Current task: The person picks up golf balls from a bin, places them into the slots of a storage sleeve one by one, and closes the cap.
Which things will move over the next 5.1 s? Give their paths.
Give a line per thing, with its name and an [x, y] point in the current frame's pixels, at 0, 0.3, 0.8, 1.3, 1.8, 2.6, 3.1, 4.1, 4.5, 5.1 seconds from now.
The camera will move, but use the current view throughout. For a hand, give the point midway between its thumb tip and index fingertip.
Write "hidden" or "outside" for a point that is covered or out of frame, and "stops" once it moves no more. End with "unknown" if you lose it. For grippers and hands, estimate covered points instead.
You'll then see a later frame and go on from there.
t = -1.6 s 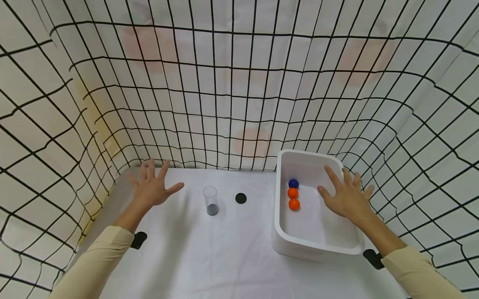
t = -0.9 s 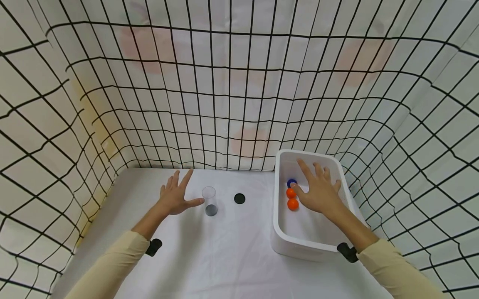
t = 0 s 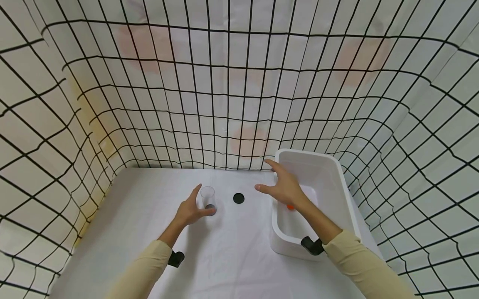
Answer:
clear plastic storage sleeve: [209, 200] [209, 200] [209, 200] [206, 195] [208, 190] stops
left hand: [210, 197] [212, 199] [213, 202] [210, 197] [212, 191] [211, 187] [211, 188] [208, 191] stops
right hand: [264, 173] [257, 176] [252, 182] [257, 174] [276, 160] [290, 173] [292, 190] [294, 198] stops

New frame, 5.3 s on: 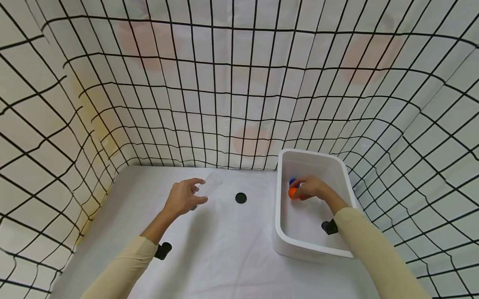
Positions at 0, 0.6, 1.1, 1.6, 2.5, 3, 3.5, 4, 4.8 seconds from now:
clear plastic storage sleeve: [207, 189] [213, 187] [222, 187] [228, 186] [227, 185] [227, 187] [222, 188] [219, 188] [217, 189]
orange golf ball: [293, 194] [296, 169] [269, 165] [248, 175] [242, 178] hidden hidden hidden hidden
left hand: [210, 190] [217, 189] [226, 189] [234, 190] [233, 189] [232, 189] [226, 189] [223, 190] [219, 190]
right hand: [295, 192] [297, 167] [270, 163] [249, 172] [242, 176] [245, 175] [263, 164] [285, 162] [295, 185]

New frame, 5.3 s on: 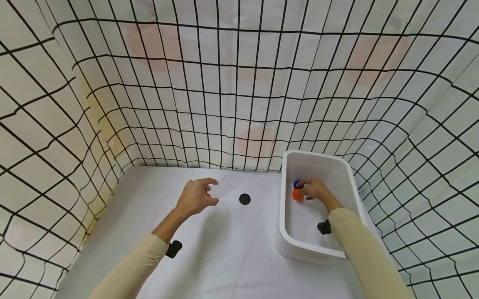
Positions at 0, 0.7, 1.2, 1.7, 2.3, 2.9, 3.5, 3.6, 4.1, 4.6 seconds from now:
clear plastic storage sleeve: [219, 189] [218, 190] [218, 190] [225, 189] [235, 188] [237, 188] [236, 189] [235, 190] [226, 192] [222, 193]
orange golf ball: [298, 195] [298, 197] [301, 193] [297, 171] [261, 178] [253, 182] [233, 192] [231, 192] [222, 193] [219, 195]
left hand: [221, 191] [220, 192] [221, 192] [227, 192] [238, 191] [240, 191] [239, 193] [237, 193] [229, 194] [225, 195]
right hand: [300, 190] [300, 195] [301, 192] [297, 170] [262, 176] [253, 181] [255, 179] [258, 176] [287, 162] [297, 175]

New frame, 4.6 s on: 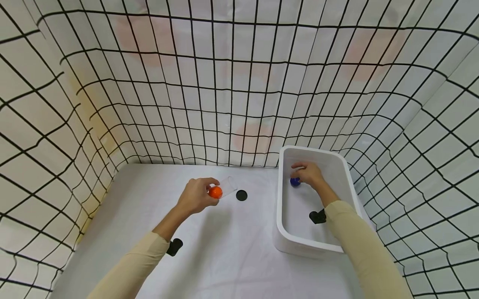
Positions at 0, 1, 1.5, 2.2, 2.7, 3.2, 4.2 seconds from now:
clear plastic storage sleeve: [219, 190] [214, 192] [213, 192] [212, 193] [219, 192] [229, 189] [228, 190]
orange golf ball: [216, 193] [210, 194] [210, 194] [209, 195] [216, 193] [225, 191] [225, 193]
blue golf ball: [295, 181] [294, 181] [296, 186] [295, 184] [293, 165] [262, 168] [238, 187]
left hand: [222, 193] [217, 194] [215, 195] [215, 196] [222, 194] [232, 192] [233, 193]
right hand: [294, 171] [297, 180] [297, 183] [295, 183] [292, 163] [260, 167] [243, 181]

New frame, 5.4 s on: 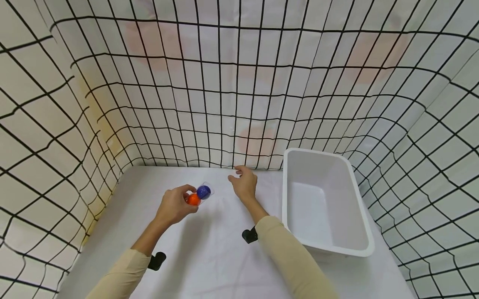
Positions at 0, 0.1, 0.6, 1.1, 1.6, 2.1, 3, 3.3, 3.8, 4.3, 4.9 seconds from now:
clear plastic storage sleeve: [196, 198] [195, 198] [197, 199] [199, 200] [201, 200] [208, 201] [218, 201] stops
black round cap: [246, 197] [246, 197] [246, 197] [245, 196] [245, 191] [239, 178] [234, 181] [230, 186] [227, 188] stops
orange golf ball: [194, 199] [193, 200] [195, 201] [196, 201] [199, 202] [206, 203] [217, 203] stops
blue golf ball: [204, 192] [203, 192] [205, 193] [206, 194] [208, 194] [214, 195] [223, 195] stops
left hand: [201, 199] [200, 200] [202, 201] [203, 201] [206, 201] [213, 203] [223, 202] stops
right hand: [235, 172] [237, 175] [248, 189] [246, 196] [247, 190] [240, 176] [233, 181] [231, 185] [228, 187] stops

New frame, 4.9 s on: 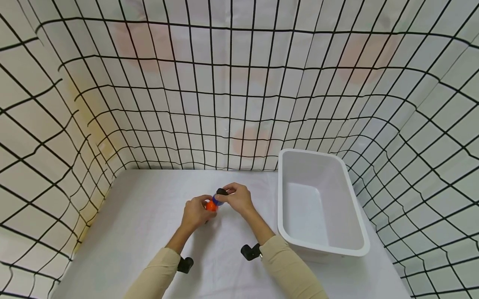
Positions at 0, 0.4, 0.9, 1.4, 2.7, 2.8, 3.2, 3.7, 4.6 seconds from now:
clear plastic storage sleeve: [213, 204] [212, 205] [212, 205] [211, 206] [211, 205] [211, 205] [213, 205] [213, 205] [203, 209]
black round cap: [222, 192] [221, 193] [220, 192] [220, 192] [218, 193] [219, 193] [221, 193] [220, 194] [205, 199]
orange golf ball: [211, 207] [211, 207] [210, 207] [210, 207] [209, 207] [210, 207] [211, 207] [210, 207] [204, 213]
blue golf ball: [217, 200] [217, 200] [215, 200] [215, 201] [213, 200] [214, 200] [216, 201] [216, 201] [204, 207]
left hand: [218, 205] [218, 205] [217, 205] [217, 206] [216, 207] [217, 207] [218, 206] [217, 208] [209, 210]
right hand: [223, 192] [222, 193] [222, 192] [222, 192] [219, 194] [221, 194] [222, 194] [222, 196] [231, 185]

